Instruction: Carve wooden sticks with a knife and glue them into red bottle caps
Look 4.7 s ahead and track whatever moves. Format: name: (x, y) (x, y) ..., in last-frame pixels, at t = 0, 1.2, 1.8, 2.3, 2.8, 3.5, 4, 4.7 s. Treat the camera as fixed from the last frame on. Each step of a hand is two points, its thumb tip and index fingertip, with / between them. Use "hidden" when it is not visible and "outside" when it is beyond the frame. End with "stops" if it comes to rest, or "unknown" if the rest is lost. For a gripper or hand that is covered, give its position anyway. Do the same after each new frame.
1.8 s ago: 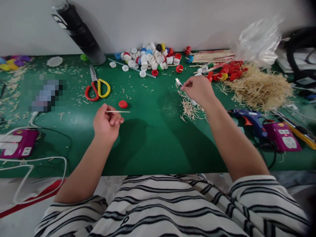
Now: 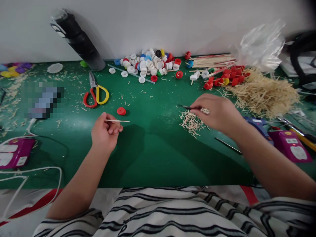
thin wooden stick: (118, 121) (119, 122) (122, 124) (129, 131) (161, 120) (181, 100) (181, 101) (183, 104)
slim dark carving knife: (192, 109) (174, 162) (201, 106) (183, 104) (214, 83) (207, 116) (231, 101) (190, 117)
small pile of wood shavings: (193, 122) (212, 106) stops
left hand: (106, 113)/(111, 122) (107, 113)/(114, 123) (110, 114)/(119, 125) (126, 121)/(133, 134) (163, 109)/(158, 125) (188, 90)/(176, 98) (192, 90)/(177, 100) (196, 92)/(178, 103)
right hand: (190, 112)/(187, 113) (176, 159)/(176, 162) (201, 109)/(202, 111) (184, 105)/(183, 107) (214, 90)/(214, 89) (209, 117)/(207, 117) (228, 104)/(231, 102) (192, 118)/(184, 114)

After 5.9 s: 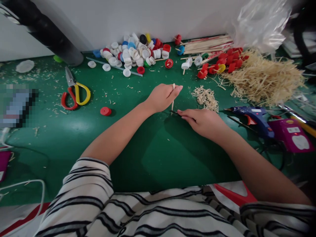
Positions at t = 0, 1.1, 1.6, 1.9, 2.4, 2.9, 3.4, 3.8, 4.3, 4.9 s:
thin wooden stick: (173, 99) (172, 99) (171, 100) (172, 100) (173, 102) (161, 88) (169, 96) (170, 97) (173, 100) (174, 97)
left hand: (186, 85)/(168, 98) (183, 85)/(168, 98) (181, 85)/(168, 97) (180, 85)/(168, 97) (183, 88)/(169, 100) (148, 63)/(153, 83) (176, 81)/(167, 95) (177, 82)/(168, 96) (181, 88)/(170, 100) (180, 85)/(170, 98)
right hand: (184, 116)/(177, 116) (184, 116)/(177, 114) (184, 115)/(177, 114) (185, 116)/(178, 115) (188, 119)/(180, 119) (190, 118)/(182, 117) (184, 112)/(179, 111) (183, 111)/(178, 111) (186, 111)/(181, 112) (185, 108)/(182, 109)

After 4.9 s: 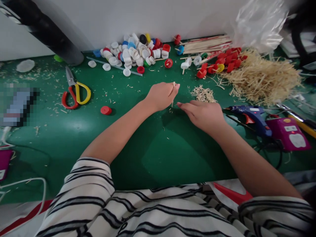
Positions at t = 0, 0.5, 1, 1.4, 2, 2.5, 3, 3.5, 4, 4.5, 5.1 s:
slim dark carving knife: (182, 109) (181, 110) (181, 106) (181, 106) (181, 110) (183, 107) (181, 108) (182, 110) (182, 107) (182, 109) (190, 112)
left hand: (179, 84)/(169, 98) (178, 84)/(168, 98) (177, 84)/(169, 97) (179, 83)/(170, 97) (178, 84)/(170, 97) (177, 90)/(172, 97) (178, 85)/(170, 98) (177, 87)/(169, 97) (175, 92)/(170, 98) (176, 92)/(172, 99) (177, 92)/(176, 98)
right hand: (184, 108)/(181, 108) (184, 109)/(179, 109) (183, 106)/(180, 106) (184, 107)/(180, 109) (184, 110)/(180, 111) (186, 108)/(183, 108) (185, 108)/(179, 107) (185, 111)/(180, 110) (187, 108)/(182, 107) (186, 111)/(182, 111) (192, 112)/(187, 111)

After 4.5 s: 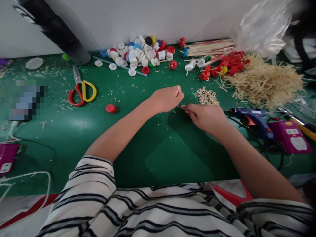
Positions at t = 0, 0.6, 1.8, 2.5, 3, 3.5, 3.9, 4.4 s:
thin wooden stick: (178, 98) (178, 98) (169, 97) (167, 101) stops
slim dark carving knife: (186, 109) (193, 113) (184, 111) (177, 96) (175, 97) (173, 96) stops
left hand: (180, 93)/(176, 99) (181, 93)/(180, 98) (177, 75)/(178, 84) (171, 83)/(180, 87) (182, 65)/(179, 82) (187, 67)/(178, 92) (184, 77)/(180, 95) (185, 77)/(181, 94)
right hand: (189, 111)/(185, 111) (195, 113)/(190, 112) (182, 112)/(187, 113) (175, 98)/(179, 97) (176, 98)/(181, 98) (173, 98)/(178, 98) (170, 102)/(175, 104) (172, 98)/(177, 101)

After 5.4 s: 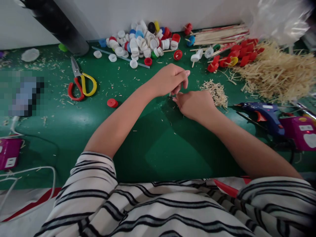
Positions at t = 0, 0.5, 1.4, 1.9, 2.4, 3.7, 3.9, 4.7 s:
slim dark carving knife: (176, 91) (176, 91) (176, 95) (177, 93) (175, 95) (175, 95) (175, 95) (176, 98)
left hand: (191, 71)/(184, 89) (180, 73)/(181, 84) (174, 80)/(180, 86) (172, 81)/(179, 85) (170, 80)/(176, 85) (175, 82)/(178, 82) stops

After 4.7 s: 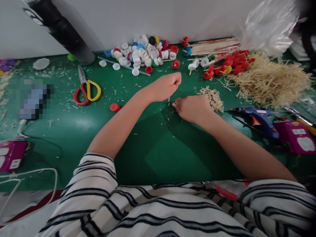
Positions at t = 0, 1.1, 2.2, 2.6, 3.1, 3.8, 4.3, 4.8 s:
right hand: (176, 104)/(179, 106) (175, 100)/(179, 101) (174, 101)/(178, 101) (174, 100)/(179, 100) (174, 100)/(179, 100) (175, 103)/(180, 105) (175, 101)/(179, 102) (174, 103)/(179, 104)

